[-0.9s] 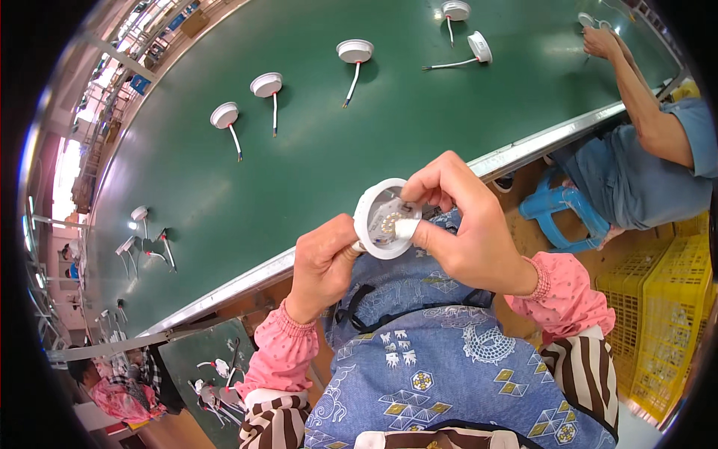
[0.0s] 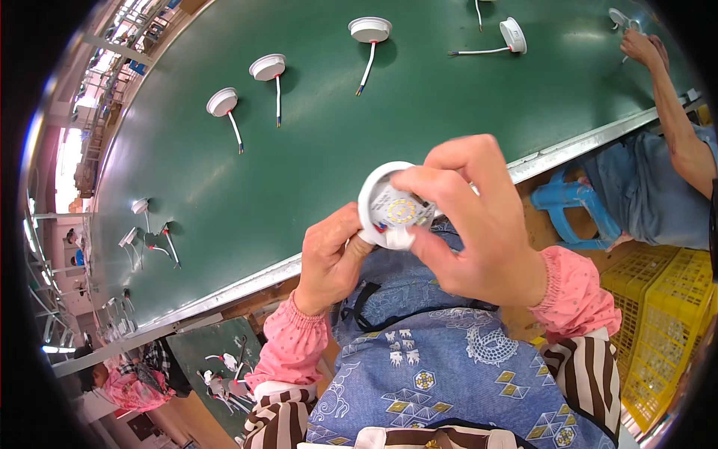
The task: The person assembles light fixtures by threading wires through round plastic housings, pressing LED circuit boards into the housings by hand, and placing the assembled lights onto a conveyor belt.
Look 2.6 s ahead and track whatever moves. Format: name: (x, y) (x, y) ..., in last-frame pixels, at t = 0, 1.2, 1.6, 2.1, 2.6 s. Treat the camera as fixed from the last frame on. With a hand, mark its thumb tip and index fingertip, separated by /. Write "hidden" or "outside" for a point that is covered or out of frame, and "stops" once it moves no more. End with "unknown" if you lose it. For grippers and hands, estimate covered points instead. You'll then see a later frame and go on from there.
round white light housing with LED board: (397, 205) (355, 176) (375, 184) (379, 180) (381, 188)
left hand: (380, 229)/(386, 218) (356, 215)/(327, 148) (379, 215)/(348, 150) (372, 183)/(363, 156) (369, 181)/(367, 163)
right hand: (424, 223)/(408, 182) (394, 201)/(349, 132) (412, 185)/(396, 162) (420, 172)/(410, 140) (396, 180)/(386, 157)

